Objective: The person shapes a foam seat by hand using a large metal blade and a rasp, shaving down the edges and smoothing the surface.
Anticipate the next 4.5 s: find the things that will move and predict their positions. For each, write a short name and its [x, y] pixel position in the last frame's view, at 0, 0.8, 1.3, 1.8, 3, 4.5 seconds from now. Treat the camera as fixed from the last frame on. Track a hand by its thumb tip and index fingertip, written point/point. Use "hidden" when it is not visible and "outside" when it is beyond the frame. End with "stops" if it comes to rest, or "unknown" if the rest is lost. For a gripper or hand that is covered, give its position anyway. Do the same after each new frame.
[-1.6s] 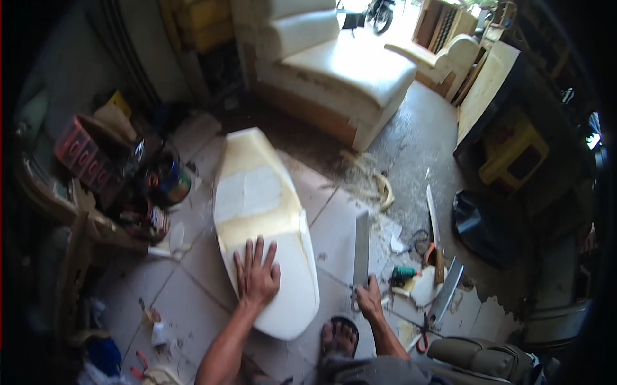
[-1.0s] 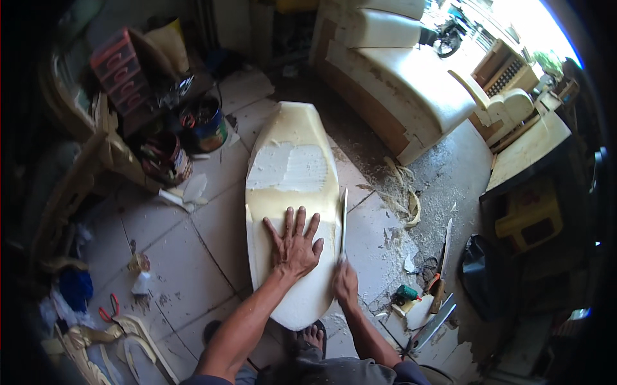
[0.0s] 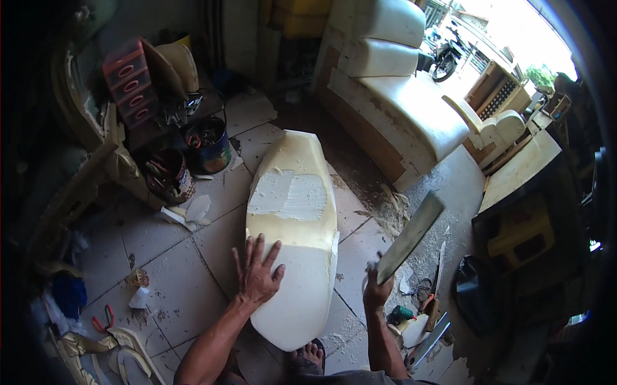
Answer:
cream foam motorcycle seat: [292, 237] [301, 247] [320, 241] [337, 222] [326, 231] [304, 215]
wide flat metal rasp: [405, 243] [381, 306] [379, 319] [379, 319] [384, 307] [395, 233]
left hand: [282, 268]/[277, 243] [257, 259]/[265, 257] [288, 269]/[304, 270] [255, 245]/[238, 218] [297, 305]/[267, 294] [272, 249]/[277, 245]
right hand: [370, 262]/[383, 253] [364, 330]/[385, 322] [398, 282]/[421, 272] [429, 301]/[435, 300] [363, 333]/[381, 317] [368, 268]/[380, 255]

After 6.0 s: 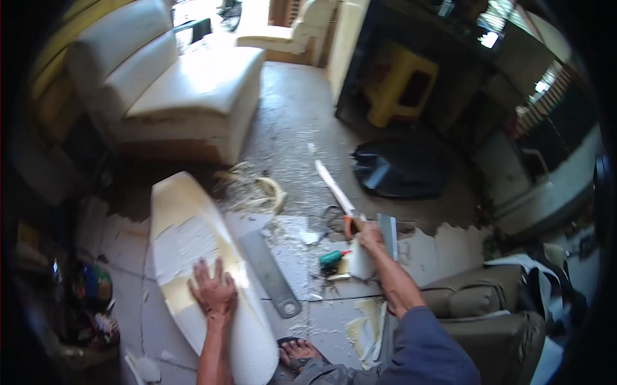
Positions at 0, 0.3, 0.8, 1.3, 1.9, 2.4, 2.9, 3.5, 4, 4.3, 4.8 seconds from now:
long knife with wooden handle: [345, 203] [331, 237] [240, 262] [244, 273] [246, 272] [231, 245] [236, 253] [231, 241] [265, 268] [253, 286] [295, 239]
left hand: [227, 279]/[217, 260] [222, 278]/[214, 261] [236, 279]/[232, 263] [237, 279]/[234, 264] [236, 281]/[233, 264] [234, 283]/[234, 265] [235, 281]/[234, 263] [235, 281]/[233, 262] [236, 278]/[230, 260] [237, 277]/[232, 262] [278, 317]/[269, 308]
right hand: [352, 231]/[361, 221] [322, 271]/[333, 256] [269, 321]/[268, 303] [271, 316]/[268, 298] [270, 309]/[265, 292] [264, 301]/[260, 285] [257, 288]/[255, 274] [248, 265]/[244, 251] [276, 296]/[276, 283] [282, 329]/[279, 312] [284, 285]/[288, 267]

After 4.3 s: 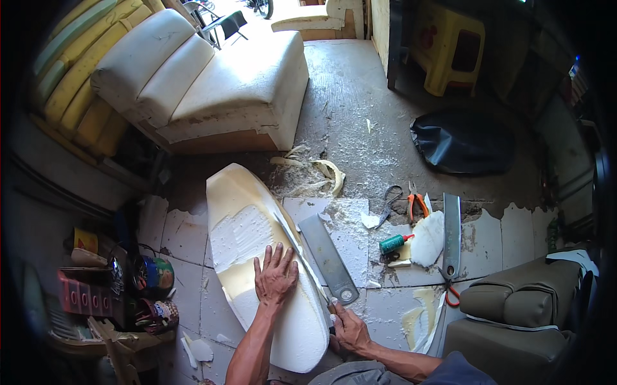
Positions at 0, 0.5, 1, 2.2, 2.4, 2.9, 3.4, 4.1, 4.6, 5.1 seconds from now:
wide flat metal rasp: [328, 259] [328, 259] [323, 249] [325, 255] [336, 288] [316, 237] [340, 285] [333, 272] [331, 265] [328, 260]
long knife with wooden handle: [310, 274] [356, 224] stops
left hand: [295, 265]/[290, 249] [334, 305]/[326, 295] [293, 280]/[282, 261] [300, 264]/[286, 247] stops
right hand: [337, 317]/[336, 300] [343, 271]/[349, 253] [325, 275]/[332, 250] [326, 260]/[331, 267] [331, 270]/[334, 269] [328, 256]/[335, 259] [326, 256]/[334, 258] [329, 263]/[340, 268] [333, 267]/[339, 266] [329, 258]/[336, 265]

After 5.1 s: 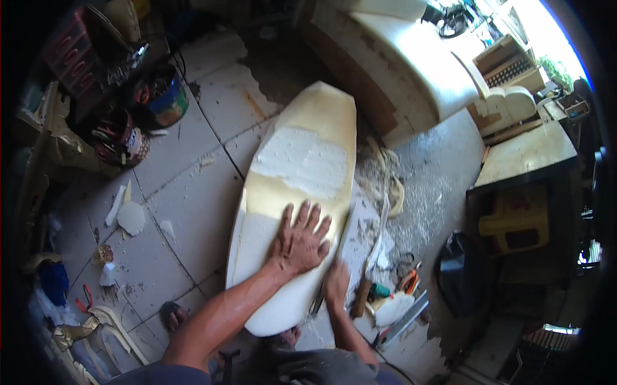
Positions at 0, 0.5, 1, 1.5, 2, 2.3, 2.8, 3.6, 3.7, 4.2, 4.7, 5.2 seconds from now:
wide flat metal rasp: [335, 258] [330, 276] [340, 250] [333, 275] [340, 249] [337, 267] [334, 252] [303, 284] [319, 244] [310, 260] [310, 257] [314, 241]
left hand: [327, 243]/[328, 217] [327, 244]/[328, 218] [327, 241]/[328, 216] [328, 243]/[328, 218] [327, 242]/[327, 217] [326, 243]/[326, 217] [324, 243]/[326, 217] [311, 239]/[317, 214] [309, 239]/[316, 214] [308, 240]/[313, 215] stops
right hand: [336, 257]/[330, 264] [336, 259]/[332, 259] [340, 254]/[332, 257] [337, 263]/[336, 262] [338, 257]/[329, 260] [336, 259]/[330, 261] [332, 259]/[327, 260] [307, 276]/[314, 261] [311, 260]/[313, 248] [306, 273]/[311, 257] [305, 266]/[310, 252] [303, 264]/[307, 252]

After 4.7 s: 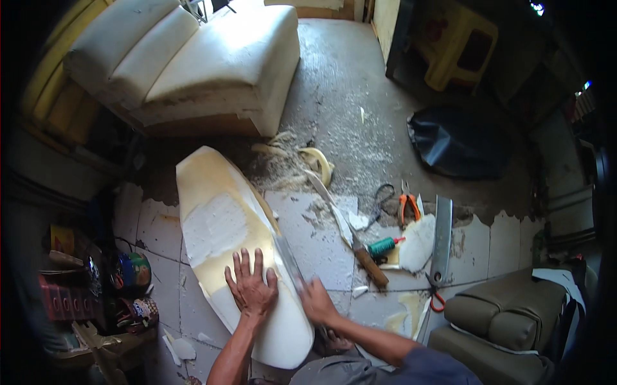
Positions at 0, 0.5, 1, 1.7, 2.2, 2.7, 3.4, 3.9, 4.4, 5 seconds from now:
wide flat metal rasp: [296, 277] [290, 262] [301, 296] [294, 287] [282, 255] [297, 298] [292, 282] [288, 275] [296, 293] [298, 303]
right hand: [297, 287]/[294, 273] [296, 287]/[295, 273] [299, 299]/[296, 283] [294, 296]/[290, 279] [287, 277]/[284, 263] [295, 297]/[292, 281] [292, 289]/[288, 277] [292, 291]/[289, 276] [294, 297]/[292, 283] [292, 297]/[289, 284]

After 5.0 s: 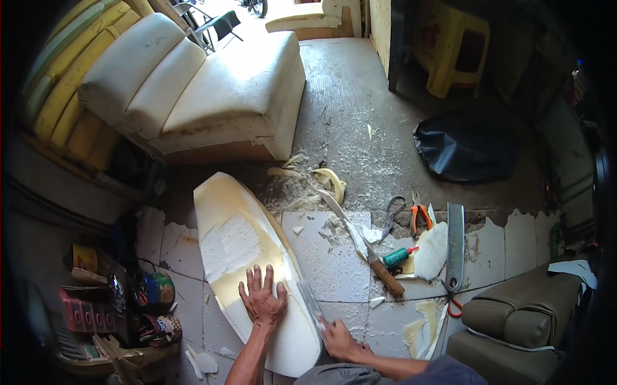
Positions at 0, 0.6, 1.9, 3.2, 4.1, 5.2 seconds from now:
cream foam motorcycle seat: [255, 271] [255, 271] [255, 271] [249, 269] [256, 279] [258, 285]
wide flat metal rasp: [317, 316] [301, 278] [300, 261] [353, 229] [305, 259] [369, 295]
left hand: [280, 287]/[268, 268] [281, 287]/[269, 267] [277, 284]/[266, 266] [249, 293]/[238, 281] [282, 274]/[263, 255] [277, 325]/[267, 307]
right hand: [312, 310]/[309, 299] [308, 298]/[305, 285] [297, 263]/[297, 259] [327, 252]/[347, 216] [308, 266]/[310, 263] [370, 289]/[362, 296]

